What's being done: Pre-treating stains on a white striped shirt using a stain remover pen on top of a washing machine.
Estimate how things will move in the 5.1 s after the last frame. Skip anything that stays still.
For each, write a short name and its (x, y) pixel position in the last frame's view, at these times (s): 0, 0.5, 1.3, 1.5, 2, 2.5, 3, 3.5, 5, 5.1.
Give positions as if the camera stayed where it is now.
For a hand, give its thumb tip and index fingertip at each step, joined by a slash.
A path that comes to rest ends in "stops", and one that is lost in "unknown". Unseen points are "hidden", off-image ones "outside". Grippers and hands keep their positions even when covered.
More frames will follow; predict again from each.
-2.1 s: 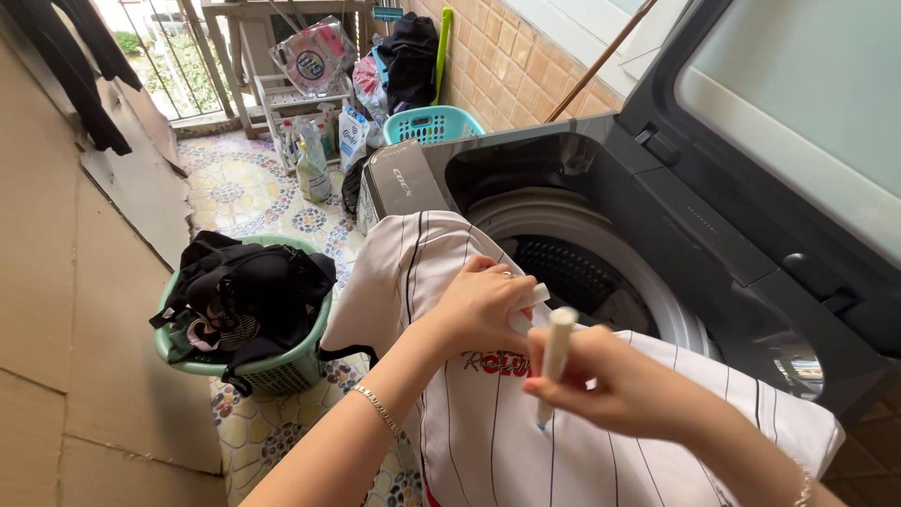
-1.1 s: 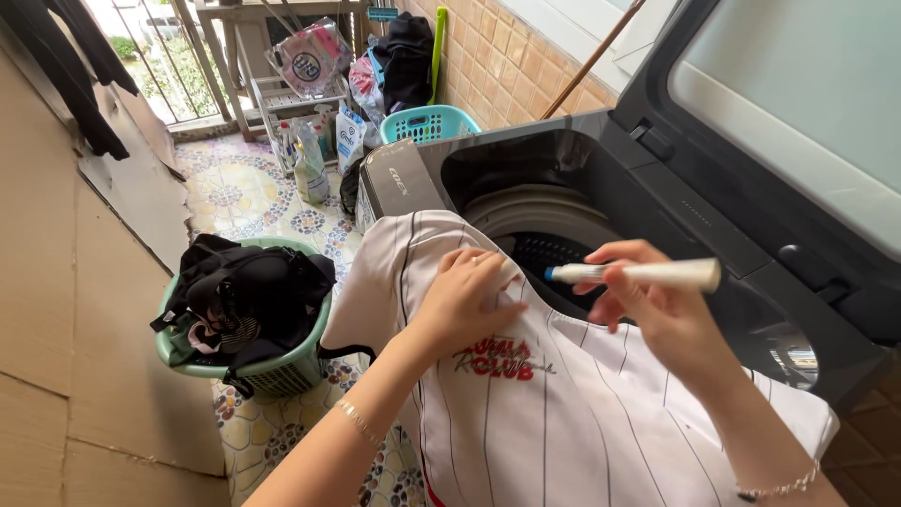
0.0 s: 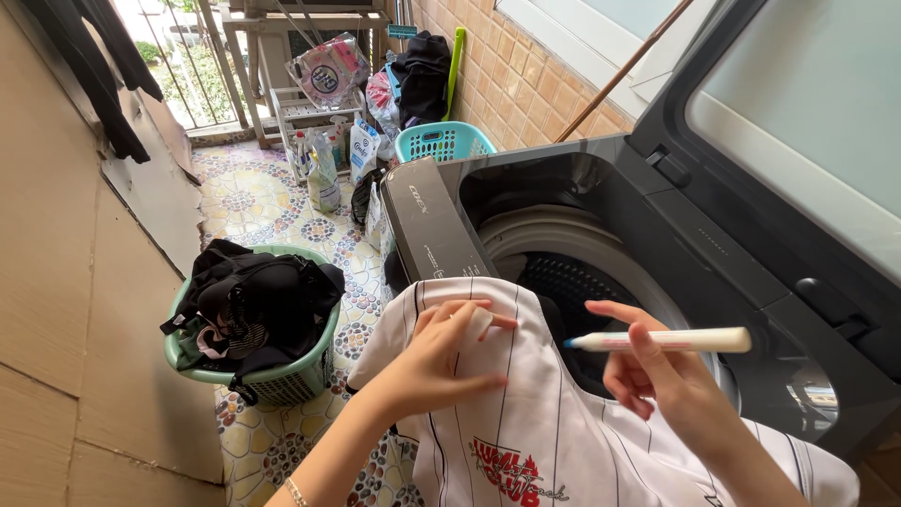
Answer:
white pinstriped shirt: (552, 453) (542, 455) (529, 451) stops
white stain remover pen: (659, 341) (556, 344) (548, 338) (553, 341) (550, 349) (561, 335) (560, 333) (557, 333) (534, 321) (538, 316)
small translucent pen cap: (477, 324) (468, 319) (478, 302) stops
left hand: (498, 387)/(494, 307) (485, 365)/(488, 312) (517, 368)/(492, 324) (517, 370)/(490, 322) (523, 370)/(491, 320) (517, 364)/(490, 313) stops
right hand: (640, 325)/(591, 309) (523, 364)/(537, 380) (518, 364)/(534, 377) (522, 366)/(538, 376) (522, 375)/(535, 384) (533, 355)/(532, 365) (530, 353)/(538, 360) (531, 355)/(535, 361) (521, 343)/(529, 342) (523, 345)/(532, 337)

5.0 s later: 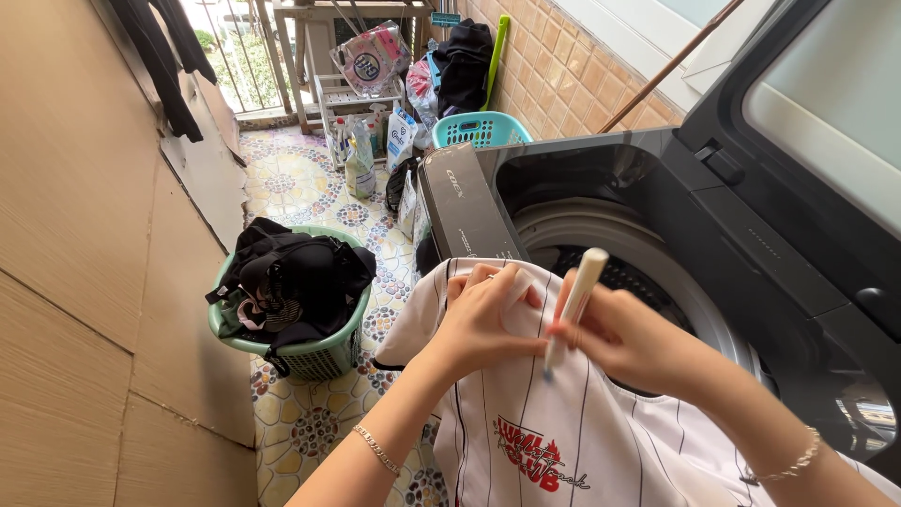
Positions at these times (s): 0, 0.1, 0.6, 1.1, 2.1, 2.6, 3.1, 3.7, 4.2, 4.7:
white pinstriped shirt: (563, 438) (562, 439) (565, 436) (565, 436) (564, 435) (564, 432) (562, 433) (561, 435) (564, 422) (561, 417)
white stain remover pen: (573, 311) (578, 307) (569, 334) (587, 340) (595, 301) (602, 321) (608, 290) (566, 303) (553, 301) (538, 319)
left hand: (550, 350)/(529, 302) (548, 351)/(526, 303) (549, 350)/(529, 305) (553, 356)/(531, 307) (560, 352)/(523, 302) (552, 351)/(531, 305) (542, 341)/(532, 302) (546, 339)/(519, 304) (534, 333)/(529, 308) (538, 332)/(532, 302)
right hand: (558, 333)/(567, 332) (561, 334)/(569, 328) (548, 362)/(556, 365) (565, 366)/(576, 374) (578, 313)/(583, 324) (582, 329)/(589, 339) (587, 297)/(591, 311) (542, 311)/(556, 323) (531, 318)/(535, 314) (515, 343)/(525, 340)

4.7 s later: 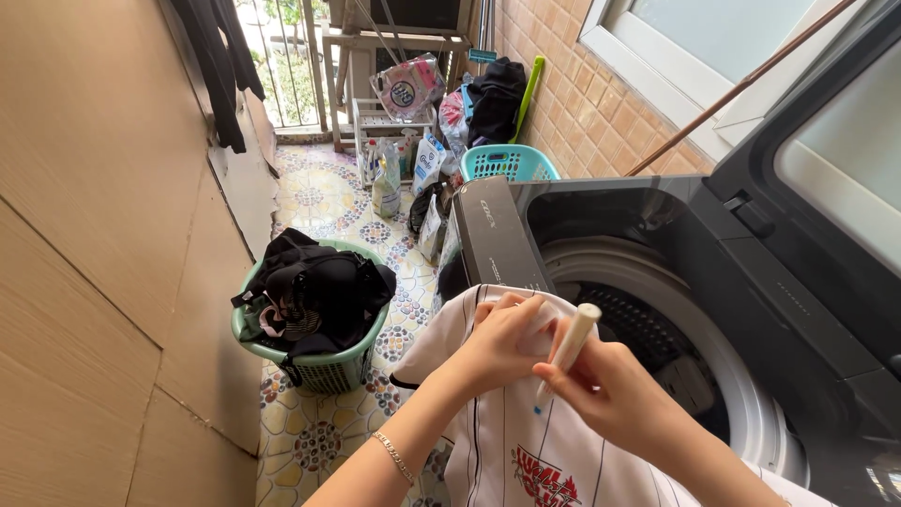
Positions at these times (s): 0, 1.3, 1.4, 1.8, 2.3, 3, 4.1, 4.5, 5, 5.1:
white stain remover pen: (566, 355) (623, 383) (637, 371) (617, 355) (619, 346) (634, 338) (576, 362) (575, 365) (585, 380) (606, 345)
right hand: (542, 377)/(551, 375) (594, 402)/(608, 418) (609, 389)/(617, 400) (592, 370)/(602, 378) (595, 364)/(599, 370) (604, 356)/(609, 355) (553, 381)/(551, 369) (555, 392)/(545, 377) (566, 400)/(565, 403) (582, 361)/(589, 367)

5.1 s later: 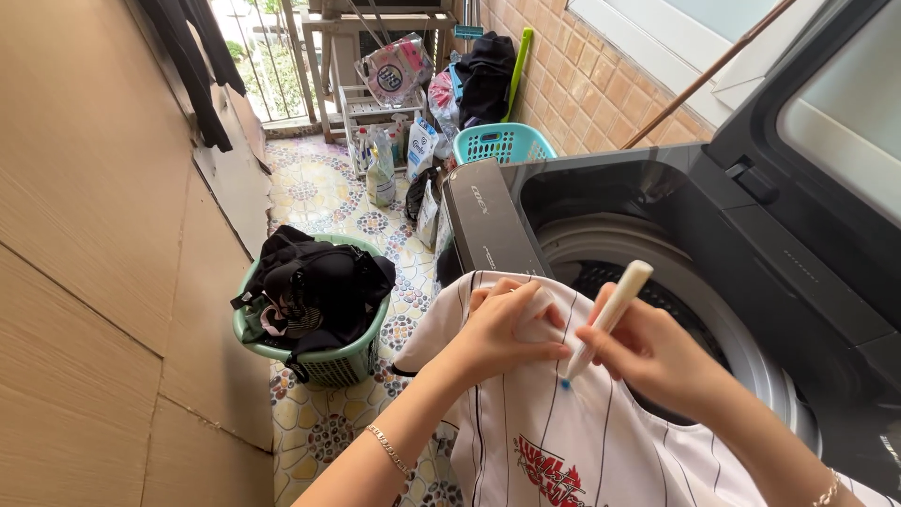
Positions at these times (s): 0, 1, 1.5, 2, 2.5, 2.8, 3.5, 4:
white pinstriped shirt: (586, 449) (594, 445) (662, 401) (688, 386) (632, 405) (610, 412) (577, 422) (570, 427)
white stain remover pen: (605, 323) (703, 387) outside outside (821, 355) (760, 353) (631, 359) (627, 361)
small translucent pen cap: (539, 300) (531, 275) (629, 205) (655, 189) (569, 237) (552, 255) (552, 272) (558, 267)
left hand: (561, 356)/(555, 327) (558, 327)/(523, 279) (635, 247)/(622, 206) (671, 240)/(646, 195) (585, 292)/(562, 249) (567, 301)/(550, 260) (553, 327)/(543, 280) (565, 336)/(550, 280)
right hand: (581, 340)/(589, 345) (671, 384)/(673, 385) (801, 369)/(868, 359) (833, 367)/outside (734, 375)/(798, 360) (726, 336)/(717, 348) (606, 379)/(604, 375) (603, 386)/(608, 378)

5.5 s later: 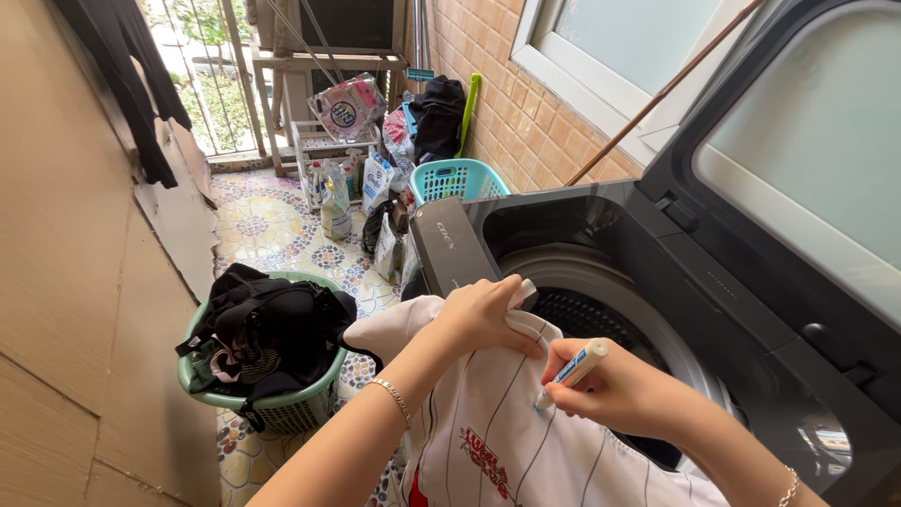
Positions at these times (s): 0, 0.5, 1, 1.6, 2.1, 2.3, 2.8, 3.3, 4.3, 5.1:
white stain remover pen: (570, 375) (563, 359) (550, 357) (567, 359) (567, 357) (579, 351) (577, 379) (585, 387) (575, 396) (573, 400)
right hand: (552, 399)/(555, 400) (539, 384)/(544, 388) (533, 385)/(535, 385) (546, 383)/(547, 384) (543, 379)/(542, 379) (553, 373)/(553, 370) (550, 397)/(549, 402) (559, 408)/(552, 408) (560, 431)/(561, 409) (559, 436)/(561, 431)

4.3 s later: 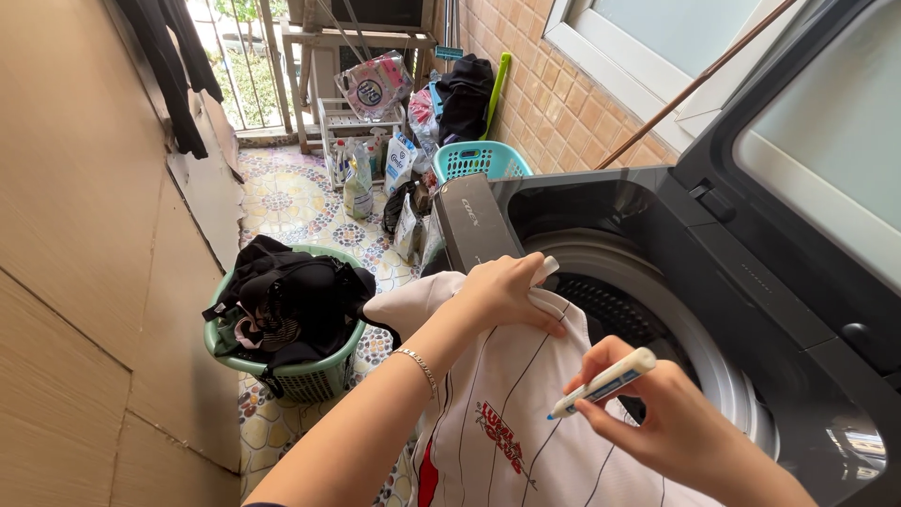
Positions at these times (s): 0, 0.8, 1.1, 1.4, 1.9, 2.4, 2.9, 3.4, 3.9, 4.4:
white stain remover pen: (602, 383) (599, 387) (602, 383) (603, 388) (609, 378) (616, 359) (617, 354) (615, 344) (608, 358) (609, 359)
right hand: (585, 417)/(587, 395) (583, 422)/(586, 417) (586, 416)/(590, 405) (585, 421)/(585, 401) (590, 414)/(593, 403) (594, 393)/(599, 373) (594, 385)/(598, 369) (593, 370)/(601, 354) (585, 386)/(588, 364) (586, 385)/(594, 365)

